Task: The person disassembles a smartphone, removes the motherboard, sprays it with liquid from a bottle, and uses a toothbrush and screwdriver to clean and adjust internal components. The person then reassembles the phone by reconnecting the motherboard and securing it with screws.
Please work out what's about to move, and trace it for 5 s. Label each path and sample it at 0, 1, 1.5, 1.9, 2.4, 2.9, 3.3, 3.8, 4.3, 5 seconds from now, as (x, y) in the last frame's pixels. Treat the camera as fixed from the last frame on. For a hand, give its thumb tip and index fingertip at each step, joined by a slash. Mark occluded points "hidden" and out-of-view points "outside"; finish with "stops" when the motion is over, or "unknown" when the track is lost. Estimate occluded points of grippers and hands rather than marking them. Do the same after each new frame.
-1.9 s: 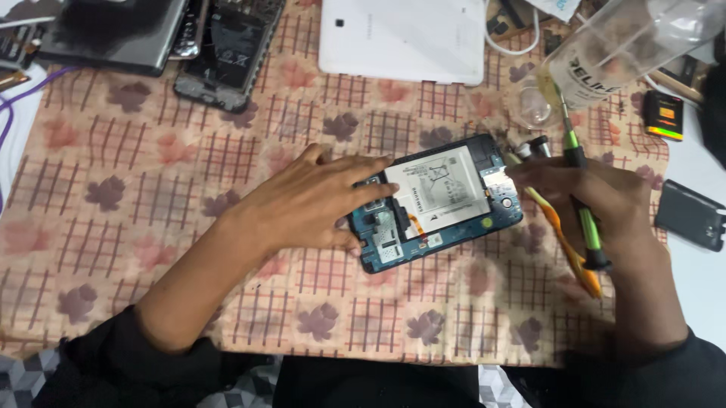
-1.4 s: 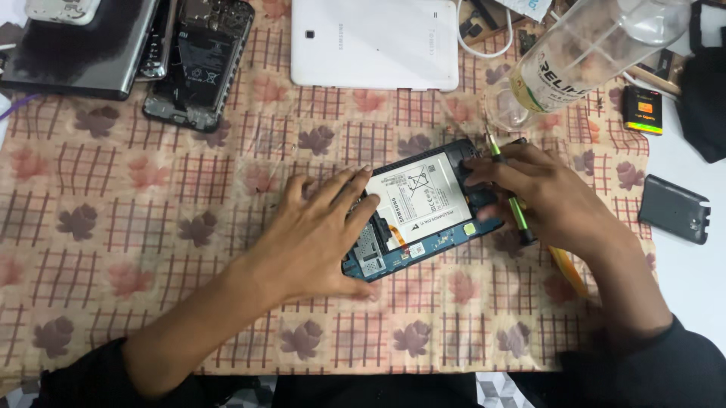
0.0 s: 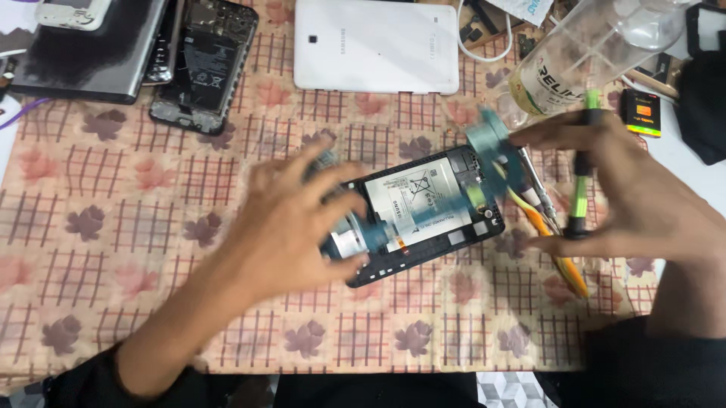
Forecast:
blue-green motherboard: (403, 227) (290, 121) stops
orange and yellow toothbrush: (549, 236) (549, 236) (549, 236) (549, 236) (549, 236) (549, 236) (549, 236) (549, 236) (549, 236) (551, 220)
left hand: (360, 263)/(358, 206) (394, 274)/(409, 229) (380, 237)/(379, 230) (371, 231)/(369, 220) (372, 230)/(367, 216) (370, 229)/(364, 219) (369, 229)/(366, 215) (370, 229)/(365, 218) (369, 230)/(364, 220) (372, 230)/(369, 213)
right hand: (535, 247)/(539, 140) (558, 210)/(573, 159) (480, 216)/(484, 203) (485, 221)/(465, 210) (582, 166)/(582, 158) (618, 141)/(627, 126) (646, 145)/(658, 134) (638, 183)/(636, 163) (580, 207)/(578, 198) (548, 217)/(553, 205)

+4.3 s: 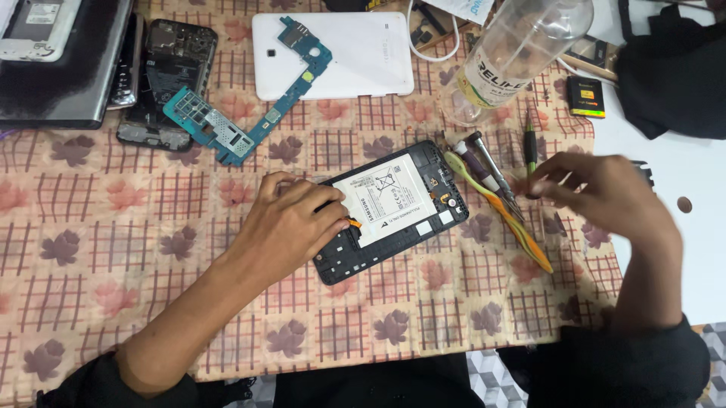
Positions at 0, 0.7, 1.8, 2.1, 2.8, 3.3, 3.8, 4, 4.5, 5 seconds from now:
orange and yellow toothbrush: (501, 210) (501, 185) (472, 206) (477, 207) (485, 215) (483, 238) (488, 255) (486, 256) (509, 236) (467, 203)
left hand: (343, 228)/(338, 219) (346, 228)/(342, 212) (358, 279)/(360, 219) (356, 280)/(359, 220) (357, 285)/(360, 221) (357, 283)/(359, 221) (357, 280)/(357, 224) (353, 281)/(357, 221) stops
right hand: (539, 187)/(537, 179) (509, 199)/(513, 187) (469, 214)/(465, 193) (490, 214)/(472, 192) (487, 236)/(471, 223) (502, 255)/(471, 225) (508, 283)/(483, 247) (494, 292)/(481, 251) (500, 261)/(499, 230) (470, 222)/(463, 195)

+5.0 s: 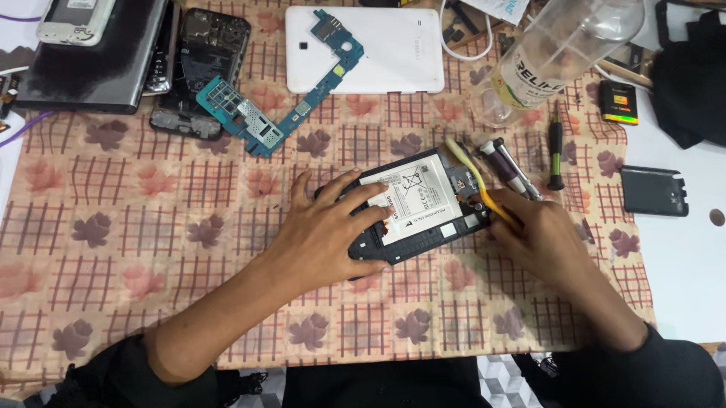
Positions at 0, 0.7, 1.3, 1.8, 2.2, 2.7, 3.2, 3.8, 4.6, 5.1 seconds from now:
orange and yellow toothbrush: (493, 205) (532, 217) (437, 301) (455, 275) (417, 296) (402, 251) (383, 240) (395, 263) (415, 295) (461, 285)
left hand: (378, 275)/(386, 213) (378, 276)/(385, 214) (376, 235)/(384, 220) (342, 219)/(380, 214) (327, 171)/(344, 148) (295, 181)/(324, 156) (317, 220)/(332, 162) (311, 224)/(336, 189) (316, 247)/(338, 188) (332, 242)/(333, 188)
right hand: (497, 224)/(491, 196) (535, 237)/(535, 198) (468, 333)/(441, 276) (469, 316)/(439, 261) (459, 308)/(411, 272) (428, 259)/(387, 215) (425, 255)/(376, 211) (409, 304)/(388, 244) (443, 311)/(399, 264) (491, 303)/(461, 251)

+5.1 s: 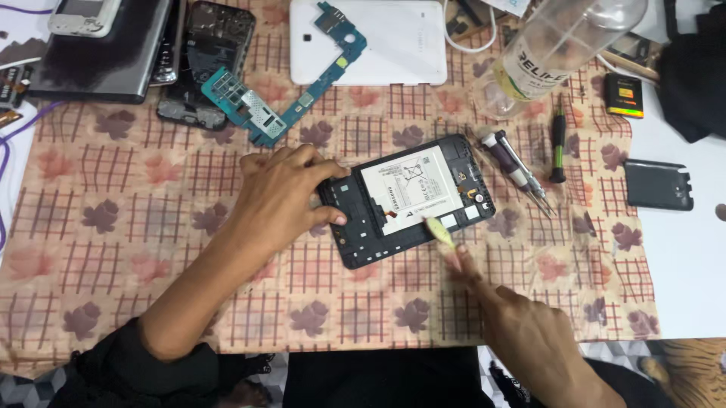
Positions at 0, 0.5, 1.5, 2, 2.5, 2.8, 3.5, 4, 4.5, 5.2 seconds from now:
blue-green motherboard: (290, 116) (290, 116) (290, 116) (290, 116) (290, 116) (297, 110) (303, 122) (310, 116) (325, 132) (339, 142)
orange and yellow toothbrush: (468, 273) (501, 239) (484, 202) (508, 229) (636, 158) (596, 163) (591, 172) stops
clear plastic spray bottle: (558, 51) (558, 51) (558, 51) (558, 51) (558, 51) (558, 51) (563, 36) (579, 35) (494, 80) (493, 92)
left hand: (341, 229)/(341, 177) (346, 227)/(347, 172) (344, 225)/(347, 175) (344, 230)/(345, 177) (257, 119)/(242, 80) (278, 143)/(230, 69) (279, 147)/(228, 55) (289, 127)/(214, 45) (282, 109)/(293, 104) (303, 126)/(297, 103)
right hand: (498, 292)/(468, 239) (533, 261)/(508, 213) (495, 219)/(491, 171) (522, 251)/(501, 209) (632, 180)/(642, 132) (588, 178)/(605, 119) (619, 5)/outside (592, 24)/outside (438, 136)/(467, 45) (406, 143)/(396, 134)

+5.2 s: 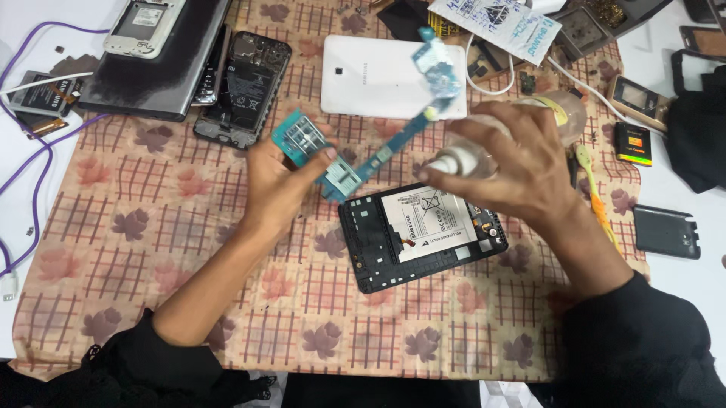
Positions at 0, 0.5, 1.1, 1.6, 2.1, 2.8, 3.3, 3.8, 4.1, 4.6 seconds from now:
blue-green motherboard: (365, 170) (387, 185) (392, 186) (390, 189) (388, 186) (390, 187) (389, 188) (383, 182) (383, 184) (392, 188)
clear plastic spray bottle: (516, 136) (532, 146) (584, 142) (638, 103) (617, 114) (527, 124) (660, 122) (610, 140) (613, 141) (533, 136)
left hand: (332, 152)/(329, 130) (353, 165)/(350, 144) (353, 168)/(352, 147) (351, 171)/(350, 148) (351, 170)/(349, 149) (348, 168)/(346, 146) (349, 172)/(345, 149) (344, 168)/(341, 145) (346, 169)/(341, 145) (347, 173)/(344, 151)
right hand: (429, 175)/(424, 168) (436, 167)/(415, 163) (506, 127)/(490, 106) (640, 96)/(698, 37) (602, 100)/(723, 16) (506, 137)/(518, 86) (609, 110)/(694, 54) (649, 115)/outside (634, 119)/outside (505, 156)/(517, 97)

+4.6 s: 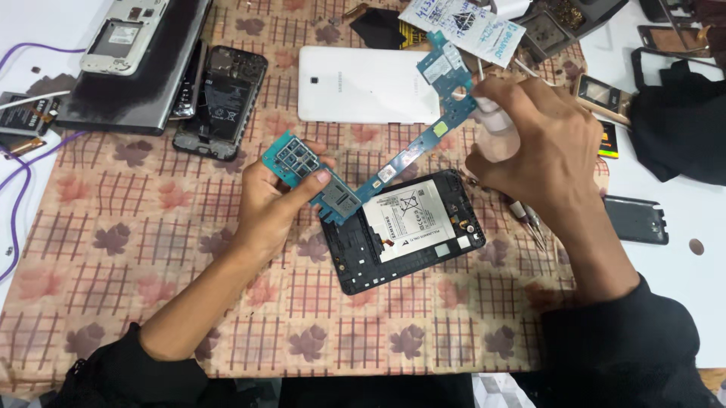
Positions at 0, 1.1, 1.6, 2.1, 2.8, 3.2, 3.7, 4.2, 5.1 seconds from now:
blue-green motherboard: (370, 188) (339, 187) (359, 179) (354, 173) (379, 221) (406, 268) (399, 260) (398, 260) (393, 248)
clear plastic spray bottle: (499, 130) (447, 179) (530, 115) (582, 85) (550, 79) (548, 93) (494, 116) (579, 91) (572, 91)
left hand: (324, 175)/(320, 153) (352, 195)/(350, 175) (333, 175)/(329, 155) (317, 165)/(306, 136) (347, 197)/(350, 173) (381, 242)/(385, 190) (371, 235)/(376, 191) (374, 236)/(380, 192) (366, 227)/(367, 185)
right hand: (474, 151)/(479, 93) (366, 178)/(326, 186) (487, 123)/(599, 53) (577, 71)/(719, 32) (564, 62)/(628, 17) (523, 140)/(624, 80) (473, 163)/(479, 108) (637, 72)/outside (573, 65)/outside

